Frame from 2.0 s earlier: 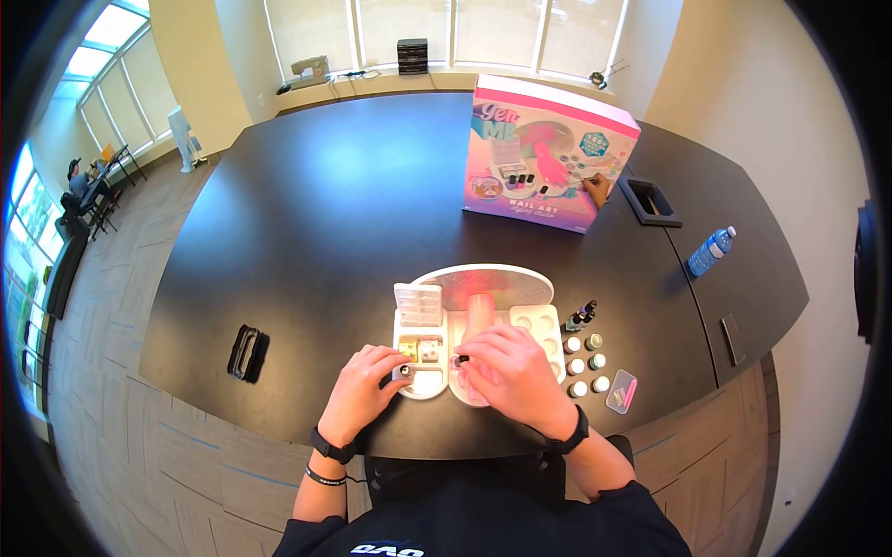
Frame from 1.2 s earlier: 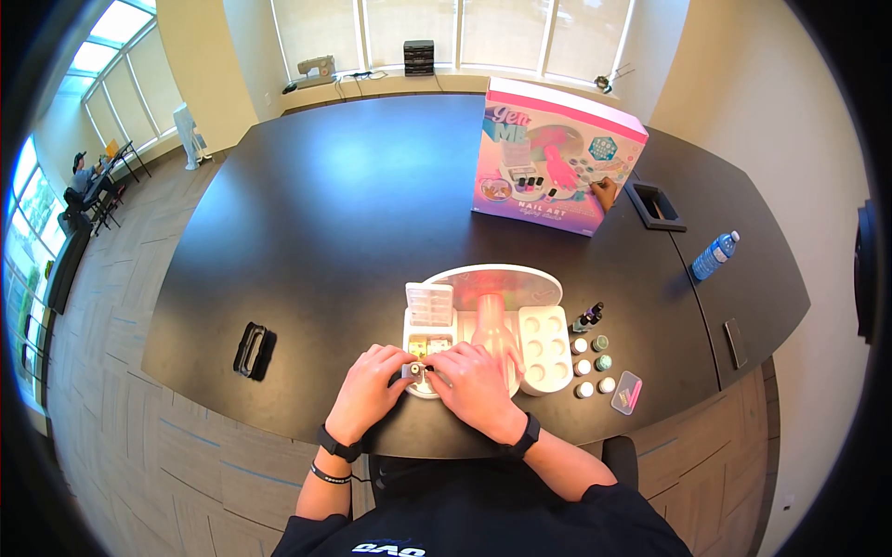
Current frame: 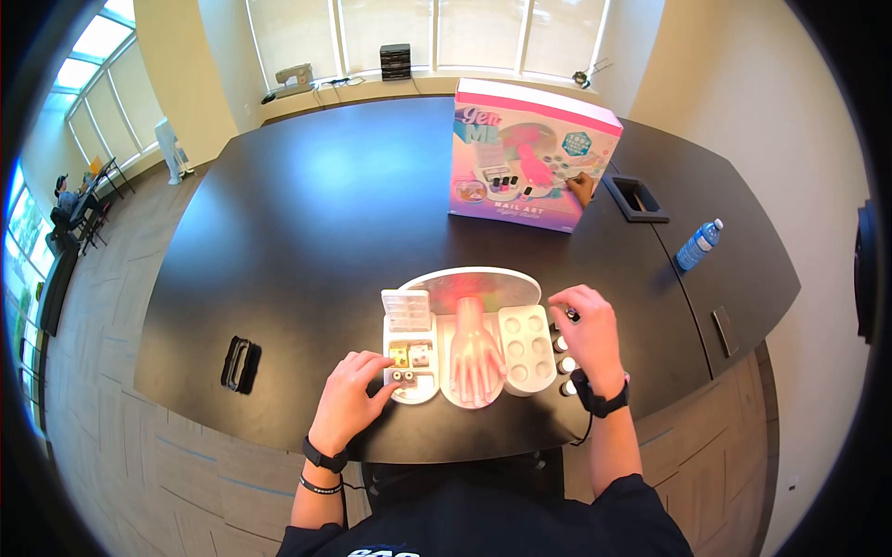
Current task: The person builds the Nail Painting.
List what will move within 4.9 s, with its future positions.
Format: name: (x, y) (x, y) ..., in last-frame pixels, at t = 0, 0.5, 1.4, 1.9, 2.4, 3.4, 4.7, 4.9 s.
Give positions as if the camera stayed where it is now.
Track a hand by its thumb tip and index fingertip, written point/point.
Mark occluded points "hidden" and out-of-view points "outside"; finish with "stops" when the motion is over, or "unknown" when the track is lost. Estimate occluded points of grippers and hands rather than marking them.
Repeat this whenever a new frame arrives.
purple nail polish bottle: (576, 309) (576, 309) (591, 298) (550, 313) (463, 354) (419, 375) stops
left hand: (396, 382)/(391, 362) (392, 373)/(385, 356) (381, 371)/(377, 356) (388, 377)/(387, 360) (392, 381)/(391, 361) (387, 385)/(386, 363) stops
right hand: (554, 306)/(553, 300) (594, 298)/(583, 295) (596, 296)/(596, 287) (560, 311)/(561, 299) (471, 357)/(467, 340) (425, 379)/(416, 361) (499, 348)/(499, 333) (549, 328)/(549, 310)

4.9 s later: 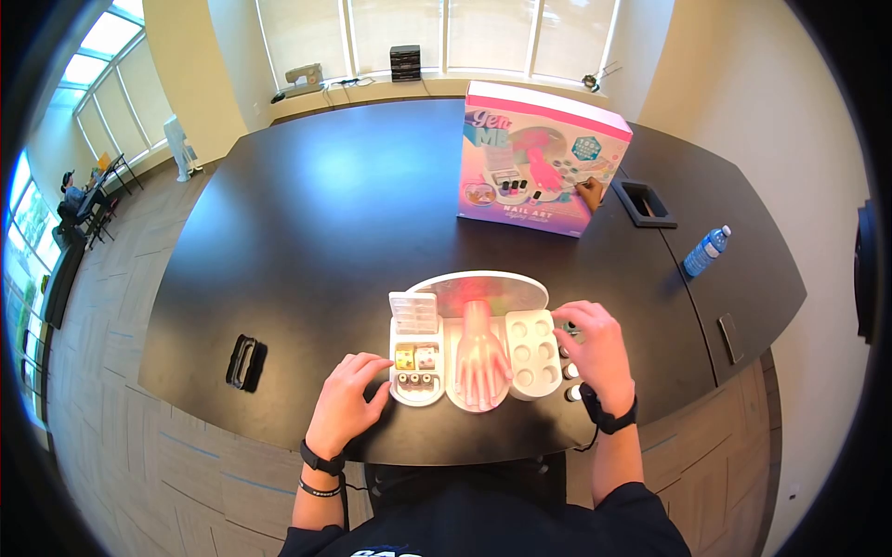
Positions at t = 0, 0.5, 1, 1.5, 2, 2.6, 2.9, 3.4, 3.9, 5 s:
teal nail polish bottle: (569, 326) (569, 326) (570, 326) (568, 326) (567, 325) (576, 320) (546, 338) (468, 373) (438, 383) (402, 388)
glitter nail polish bottle with black cap: (581, 321) (581, 321) (581, 322) (579, 322) (578, 322) (587, 320) (556, 339) (477, 373) (451, 381) (419, 389)
right hand: (555, 331)/(555, 313) (580, 329)/(575, 308) (575, 330)/(571, 312) (574, 332)/(569, 314) (571, 333)/(567, 315) (576, 327)/(575, 310) (547, 343)/(545, 325) (477, 378)/(468, 357) (449, 388)/(433, 353) (434, 397)/(421, 386)

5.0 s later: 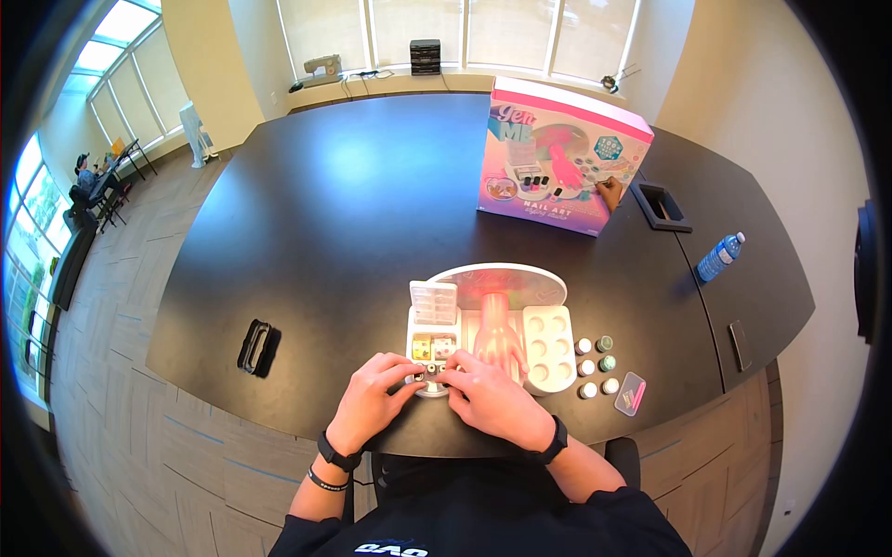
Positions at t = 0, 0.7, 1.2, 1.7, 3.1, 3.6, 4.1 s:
left hand: (422, 382)/(421, 366) (419, 386)/(421, 371) (424, 387)/(423, 371) (424, 387)/(421, 373) (418, 363)/(418, 350) stops
right hand: (451, 387)/(438, 376) (445, 388)/(435, 378) (442, 386)/(437, 379) (444, 384)/(440, 377) (595, 343)/(598, 334) (586, 348)/(590, 341) (590, 343)/(591, 338)

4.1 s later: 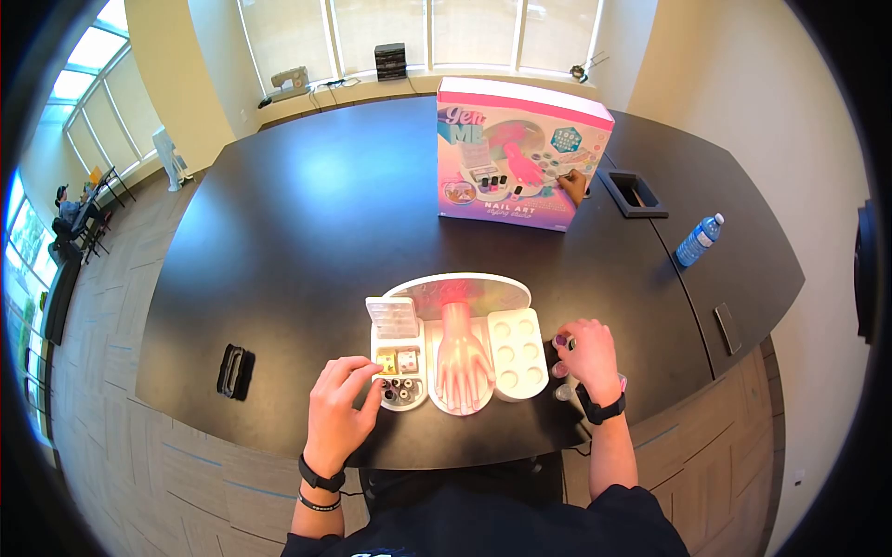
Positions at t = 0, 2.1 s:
purple glitter jar: (560, 340) (503, 328)
right hand: (560, 342)/(562, 337) (504, 332)/(505, 328)

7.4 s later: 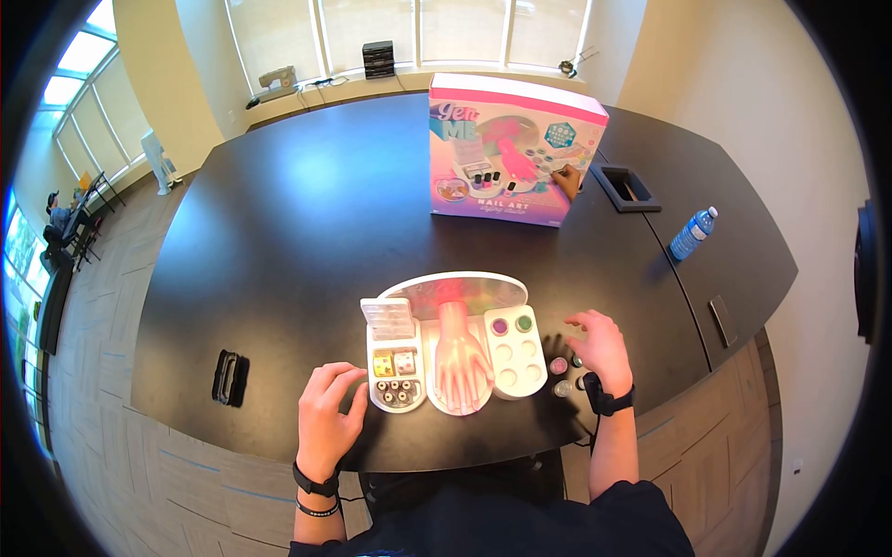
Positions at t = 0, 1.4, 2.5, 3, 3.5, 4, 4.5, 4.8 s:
teal glitter jar: (577, 361) (565, 334) (507, 350) stops
left hand: (363, 383)/(361, 371) (369, 385)/(366, 373) (374, 387)/(370, 374) (374, 387)/(369, 375) (376, 386)/(371, 374) (382, 388)/(377, 376) stops
right hand: (568, 337)/(568, 320) (566, 339)/(567, 326) (506, 355)/(504, 338) (502, 356)/(502, 343) (504, 357)/(504, 342) (547, 349)/(548, 334) (559, 364)/(564, 352) (558, 365)/(560, 358)

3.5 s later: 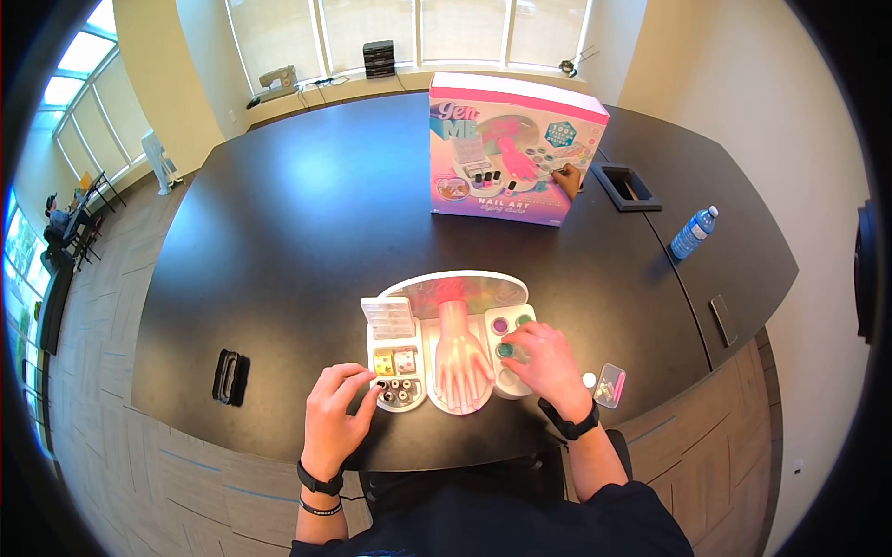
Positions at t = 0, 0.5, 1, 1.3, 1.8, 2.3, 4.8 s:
pink glitter jar: hidden hidden (559, 366) (560, 365) (564, 347) (532, 346) (529, 347)
left hand: (376, 386)/(371, 374) (382, 388)/(377, 376) (385, 390)/(381, 378) (385, 390)/(380, 378) (386, 391)/(384, 382) (389, 397)/(389, 389) (391, 397)/(390, 389)
right hand: (504, 357)/(505, 341) (547, 348)/(549, 334) (560, 363)/(565, 352) (559, 364)/(561, 357) (562, 347)/(566, 338) (534, 346)/(534, 334) (560, 393)/(566, 376)

